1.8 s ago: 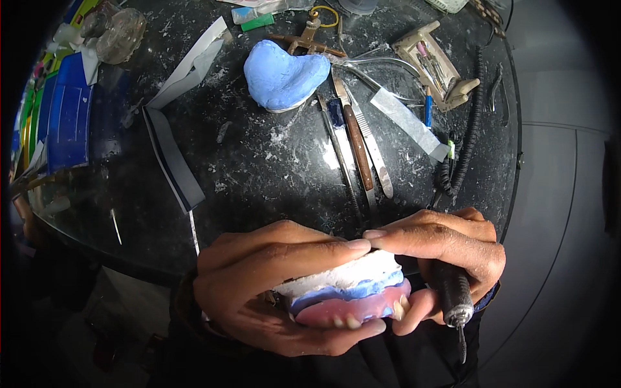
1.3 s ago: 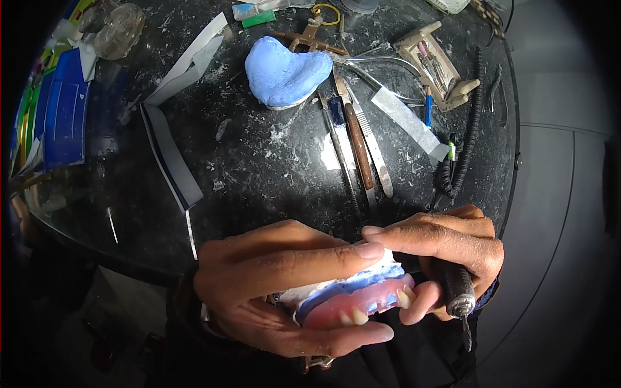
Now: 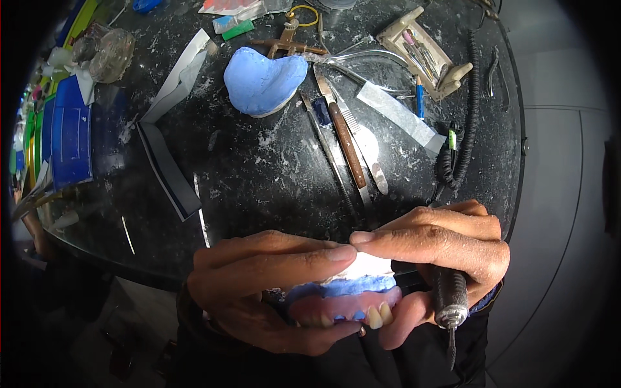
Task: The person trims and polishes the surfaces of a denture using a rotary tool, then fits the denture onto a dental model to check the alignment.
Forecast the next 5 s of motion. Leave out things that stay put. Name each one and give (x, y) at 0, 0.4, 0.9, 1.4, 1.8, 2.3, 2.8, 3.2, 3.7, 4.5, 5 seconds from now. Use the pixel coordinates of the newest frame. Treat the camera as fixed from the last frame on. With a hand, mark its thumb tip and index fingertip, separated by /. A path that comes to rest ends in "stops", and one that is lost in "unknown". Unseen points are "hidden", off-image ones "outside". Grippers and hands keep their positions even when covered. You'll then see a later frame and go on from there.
pink denture: (344, 307) (336, 311) (331, 302) (308, 276) (269, 234) (253, 248) (281, 269) (299, 279) (309, 276) (297, 274) (298, 265)
blue and white dental model with metal hinge: (342, 278) (331, 284) (315, 284) (294, 261) (271, 238) (258, 248) (266, 257) (282, 266) (293, 264) (279, 258) (282, 248)
corded rotary tool: (450, 296) (443, 298) (448, 296) (523, 190) (490, 111) (447, 50) stops
short blue pencil: (419, 98) (419, 98) (419, 98) (419, 98) (432, 112) (459, 146) (505, 228) (358, 323) (343, 318) (484, 309) (377, 202)
left hand: (350, 322)/(354, 249) (351, 316)/(340, 260) (350, 314)/(320, 249) (324, 280)/(303, 229) (263, 269)/(227, 181) (267, 291)/(212, 201) (319, 307)/(222, 232) (333, 311)/(229, 251) (342, 289)/(232, 255) (309, 309)/(243, 222) (330, 291)/(280, 198)
right hand: (374, 329)/(364, 243) (373, 301)/(359, 238) (356, 284)/(351, 250) (526, 205)/(535, 89) (410, 7)/(428, 2) (423, 100)/(433, 94) (465, 223)/(490, 193) (346, 360)/(354, 343) (331, 344)/(345, 329) (369, 349)/(407, 327) (329, 243)/(321, 205)

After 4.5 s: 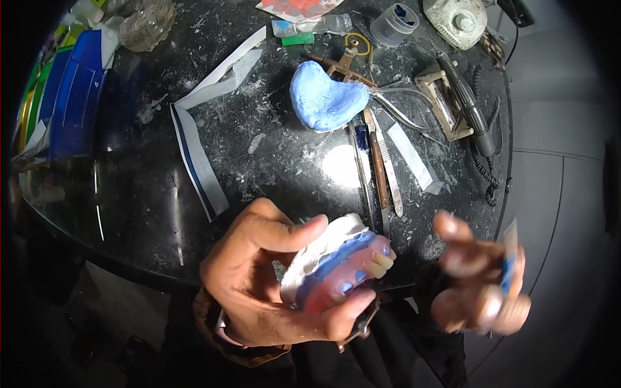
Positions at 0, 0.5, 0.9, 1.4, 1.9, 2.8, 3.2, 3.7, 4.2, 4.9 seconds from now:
pink denture: (353, 273) (353, 265) (382, 269) (402, 315) (417, 334) (410, 294) (422, 308) (424, 313) (423, 308) (421, 306)
blue and white dental model with metal hinge: (325, 260) (330, 251) (330, 247) (310, 219) (341, 247) stops
corded rotary tool: (467, 103) (467, 103) (467, 103) (467, 103) (467, 103) (485, 85) (421, 280) (417, 291) (413, 289) (410, 291)
short blue pencil: (507, 270) (415, 216) (430, 225) (430, 251) (404, 258) (389, 133) stops
left hand: (354, 304)/(308, 224) (374, 288)/(348, 206) (378, 279)/(349, 208) (320, 221)/(305, 181) (395, 324)/(411, 284) (384, 300)/(389, 306) (377, 307)/(394, 310) (378, 311)/(394, 311) (388, 303)/(398, 307) (387, 290)/(399, 303)
right hand: (419, 326)/(462, 292) (373, 248)/(385, 215) (394, 253)/(415, 212) (395, 300)/(401, 240) (395, 309)/(386, 263) (471, 91)/(490, 66) (382, 309)/(424, 259) (407, 275)/(414, 269) (376, 323)/(406, 257) (370, 320)/(403, 258)

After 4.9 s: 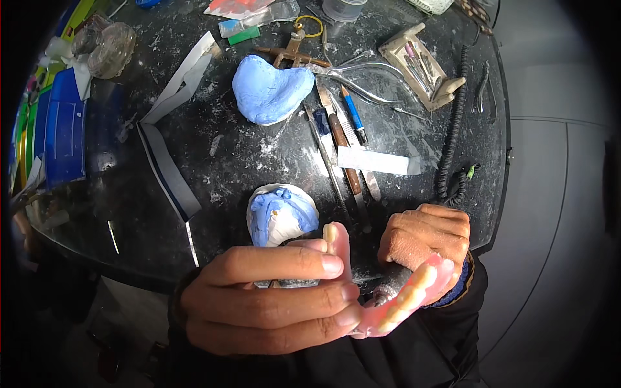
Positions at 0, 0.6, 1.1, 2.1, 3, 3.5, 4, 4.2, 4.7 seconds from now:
pink denture: (386, 308) (374, 309) (391, 328) (391, 335) (392, 331) (383, 320) (380, 309) (379, 311) (378, 302)
corded rotary tool: (393, 284) (378, 280) (394, 289) (394, 290) (391, 289) (391, 285) (391, 277) (391, 279) (380, 283)
left hand: (350, 288)/(355, 306) (353, 301)/(354, 318) (352, 300)/(354, 316) (351, 313)/(346, 313) (362, 306)/(340, 323) (347, 294)/(350, 310) (345, 295)/(348, 304) (343, 298)/(347, 303) (336, 296)/(345, 302)
right hand: (349, 316)/(382, 249) (339, 315)/(377, 251) (351, 320)/(399, 259) (364, 285)/(396, 256) (348, 312)/(396, 256) (356, 274)/(391, 254) (342, 309)/(388, 245) (340, 309)/(388, 245) (343, 315)/(395, 246)

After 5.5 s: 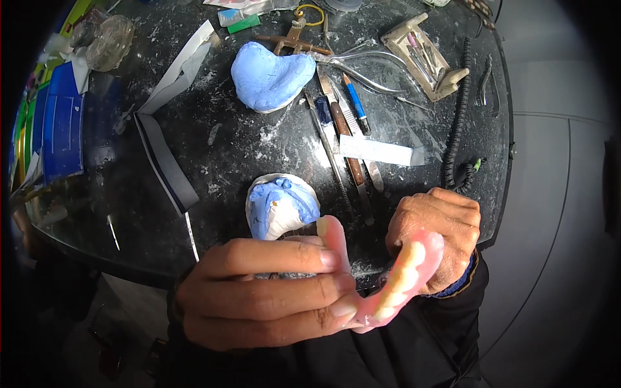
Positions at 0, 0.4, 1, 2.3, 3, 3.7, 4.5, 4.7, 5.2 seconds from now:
pink denture: (385, 299) (390, 307) (408, 338) (330, 261) (341, 282) (352, 288) (367, 288) (366, 285) (370, 283)
corded rotary tool: (385, 276) (397, 274) (417, 285) (433, 323) (441, 284) (453, 273) (404, 267) (399, 271) (399, 283)
left hand: (346, 287)/(347, 297) (350, 286)/(352, 302) (353, 303)/(359, 313) (326, 252)/(303, 218) (342, 249)/(349, 249) (325, 269)/(344, 286) (365, 309)/(386, 273) (368, 309)/(386, 274) (364, 305)/(375, 276)
right hand: (348, 301)/(401, 244) (367, 271)/(399, 246) (387, 271)/(407, 238) (375, 276)/(386, 266) (367, 259)/(381, 236) (383, 261)/(388, 237) (354, 326)/(391, 255) (353, 325)/(384, 255) (361, 327)/(394, 255)

